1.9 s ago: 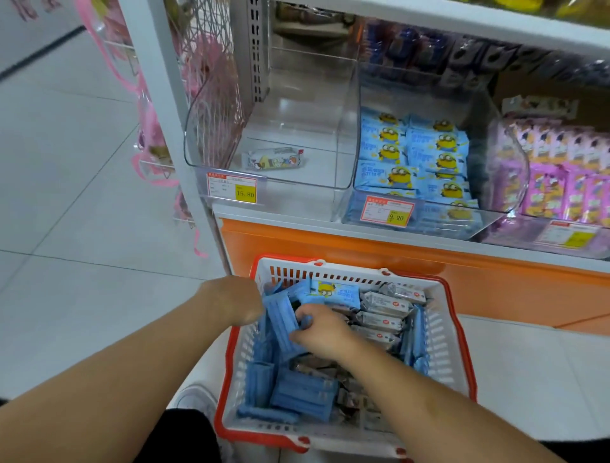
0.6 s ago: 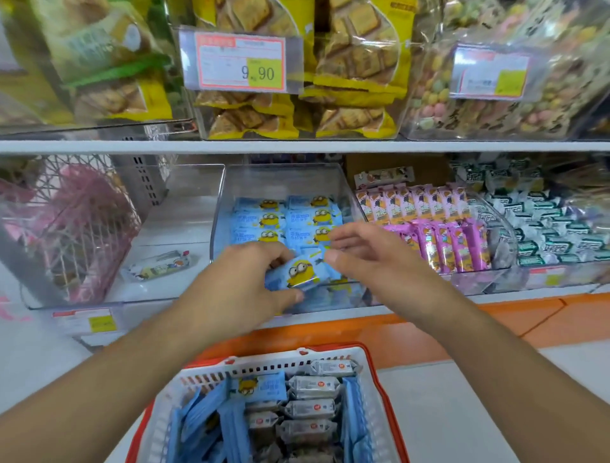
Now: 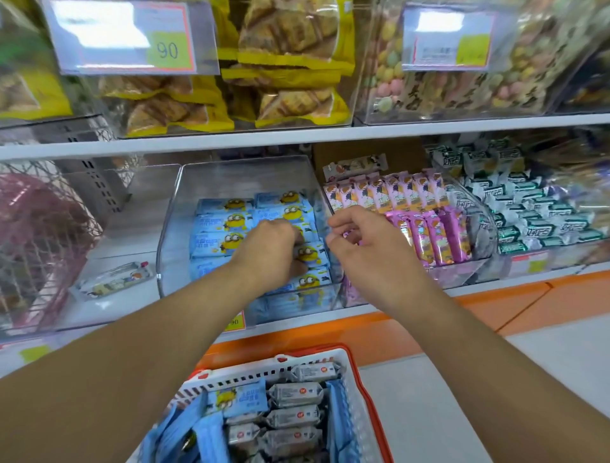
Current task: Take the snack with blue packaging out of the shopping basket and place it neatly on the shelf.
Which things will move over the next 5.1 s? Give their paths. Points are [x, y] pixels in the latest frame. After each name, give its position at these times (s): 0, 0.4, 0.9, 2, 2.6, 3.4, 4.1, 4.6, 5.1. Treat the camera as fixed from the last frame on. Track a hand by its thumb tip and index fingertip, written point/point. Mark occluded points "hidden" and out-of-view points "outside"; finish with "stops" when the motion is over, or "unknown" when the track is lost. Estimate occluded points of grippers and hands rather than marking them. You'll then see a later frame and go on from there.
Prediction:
blue Minion snack packet: outside outside outside outside outside outside [188, 453] [205, 309] [215, 291]
left hand: [306, 266]/[299, 247] [293, 260]/[299, 254] [259, 264]/[277, 243] [230, 274]/[246, 252] outside/[109, 443] outside/[88, 457] [150, 424]/[174, 394] [178, 312]/[185, 308] [162, 270]/[162, 256]
right hand: [331, 232]/[327, 222] [331, 230]/[328, 221] [328, 239]/[324, 223] [263, 271]/[266, 253] outside outside [192, 424]/[157, 421] [206, 348]/[201, 299] [232, 297]/[218, 284]

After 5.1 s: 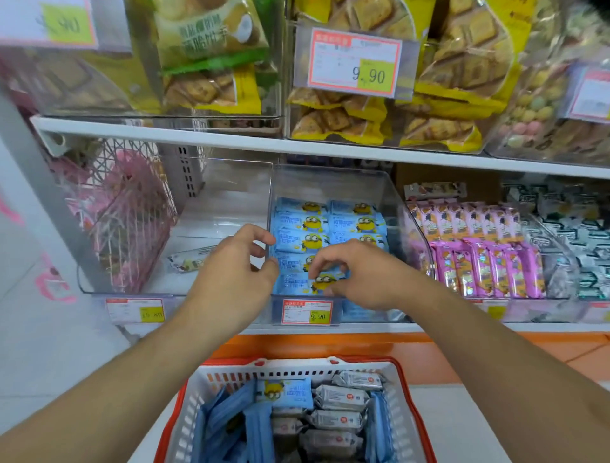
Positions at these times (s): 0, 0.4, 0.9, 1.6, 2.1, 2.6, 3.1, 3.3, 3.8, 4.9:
blue Minion snack packet: [259, 433] [259, 433] [259, 433] [255, 435] [264, 431] [266, 423] [357, 309] [375, 266] [385, 287] [372, 288]
left hand: [273, 257]/[276, 244] [273, 255]/[276, 242] [252, 276]/[253, 268] [212, 439]/[164, 395] [191, 425]/[172, 410] [289, 417]/[270, 419] [356, 334]/[357, 287] [373, 282]/[377, 245] [388, 292]/[386, 271] [206, 421]/[173, 397]
right hand: [322, 293]/[312, 279] [316, 275]/[304, 283] [331, 299]/[319, 292] outside/[238, 419] [271, 431]/[272, 422] [281, 431]/[294, 395] [377, 293]/[375, 271] [440, 244]/[429, 235] [444, 247]/[430, 246] outside

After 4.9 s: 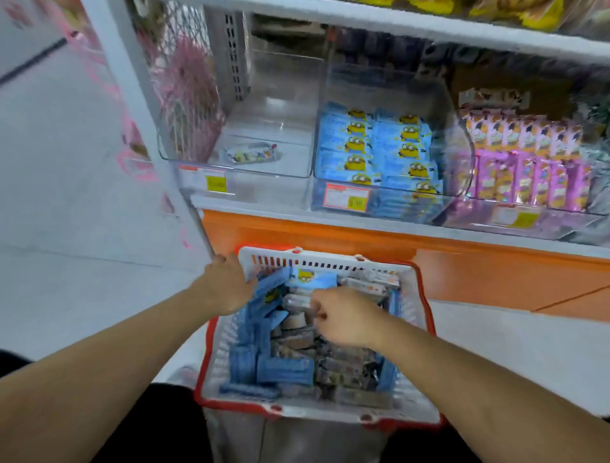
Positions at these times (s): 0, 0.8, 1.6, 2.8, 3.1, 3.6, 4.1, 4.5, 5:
blue Minion snack packet: [286, 370] [284, 326] [361, 213] [343, 103] [344, 106] [352, 106] stops
blue Minion snack packet: [248, 329] [248, 329] [248, 329] [248, 329] [248, 329] [248, 329] [248, 329] [243, 324] [237, 317]
left hand: [255, 278]/[229, 260] [256, 270]/[244, 281] [354, 182]/[350, 190] [324, 128]/[330, 94] [325, 128]/[329, 97] [304, 141]/[308, 139] [252, 287]/[227, 262] [255, 261]/[239, 288] [253, 257]/[238, 276]
right hand: [319, 319]/[318, 315] [292, 337]/[297, 329] [371, 218]/[372, 202] [352, 111]/[341, 103] [340, 112]/[340, 102] [356, 150]/[352, 140] [255, 336]/[252, 306] [238, 315]/[239, 314] [223, 323]/[235, 322]

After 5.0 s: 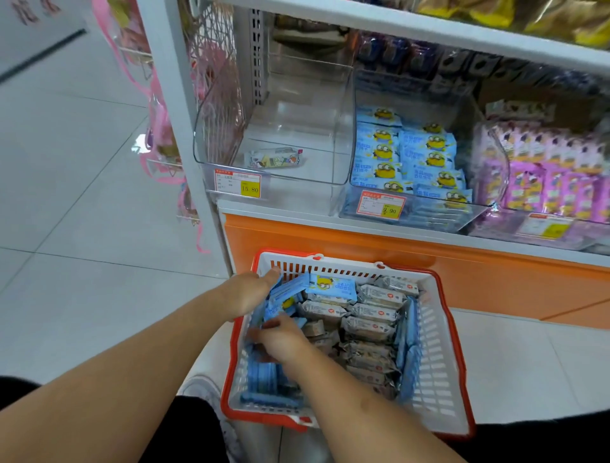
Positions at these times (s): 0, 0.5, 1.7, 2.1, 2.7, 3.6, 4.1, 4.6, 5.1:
blue Minion snack packet: [258, 325] [272, 327] [417, 192] [421, 191] [434, 125] [440, 122] [428, 122] stops
blue Minion snack packet: hidden hidden hidden hidden hidden hidden [294, 353] [283, 336] [305, 335]
left hand: [281, 264]/[261, 283] [279, 259]/[266, 281] [437, 214]/[429, 171] [428, 205]/[429, 177] [429, 127]/[433, 115] [457, 120]/[452, 114] [311, 259]/[300, 253] [280, 298]/[241, 298] [267, 280]/[261, 290]
right hand: [246, 331]/[257, 329] [283, 334]/[274, 322] [442, 214]/[449, 179] [450, 203]/[445, 167] [508, 147]/[507, 124] [493, 154]/[501, 127] [385, 248]/[383, 239] [275, 348]/[274, 309] [312, 313]/[319, 313]

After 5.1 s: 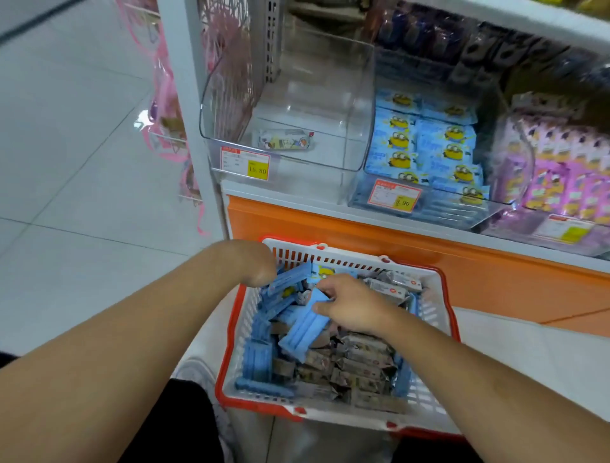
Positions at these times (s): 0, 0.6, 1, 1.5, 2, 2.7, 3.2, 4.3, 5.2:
blue Minion snack packet: [306, 326] [429, 192] [435, 137] [389, 117] [398, 113] stops
blue Minion snack packet: [261, 362] [261, 362] [261, 362] [261, 362] [261, 362] [261, 362] [273, 349] [452, 147] [458, 133]
left hand: [270, 267]/[262, 277] [404, 217]/[414, 175] [394, 115]/[391, 86] [385, 110]/[391, 84] [388, 117]/[385, 95] [283, 299]/[243, 263] [288, 282]/[257, 295] [458, 158]/[464, 131] [469, 134]/[464, 132]
right hand: [313, 304]/[321, 304] [435, 215]/[445, 189] [436, 155]/[448, 132] [393, 124]/[395, 116] [411, 115]/[413, 113] [266, 351]/[260, 327] [274, 341]/[287, 339] [524, 157]/[531, 120] [527, 156]/[522, 135]

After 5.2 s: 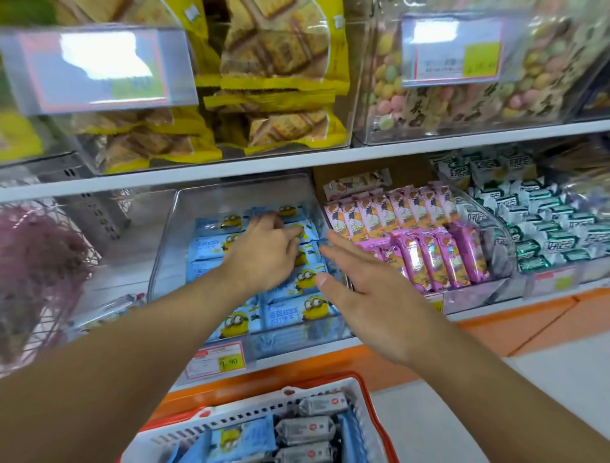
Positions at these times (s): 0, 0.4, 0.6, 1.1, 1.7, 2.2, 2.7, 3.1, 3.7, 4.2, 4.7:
blue Minion snack packet: hidden hidden hidden outside outside outside outside [186, 300] [202, 270] [207, 276] [207, 276]
left hand: [295, 238]/[297, 233] [301, 237]/[298, 231] [287, 242]/[289, 227] outside outside outside [124, 430]/[143, 395] [152, 283]/[155, 270] [145, 288]/[152, 253] [112, 338]/[129, 305] outside
right hand: [320, 272]/[320, 239] [317, 274]/[318, 240] [315, 277]/[318, 244] outside outside outside [200, 439]/[181, 405] [214, 316]/[224, 292] [211, 281]/[208, 267] [220, 320]/[205, 300] outside

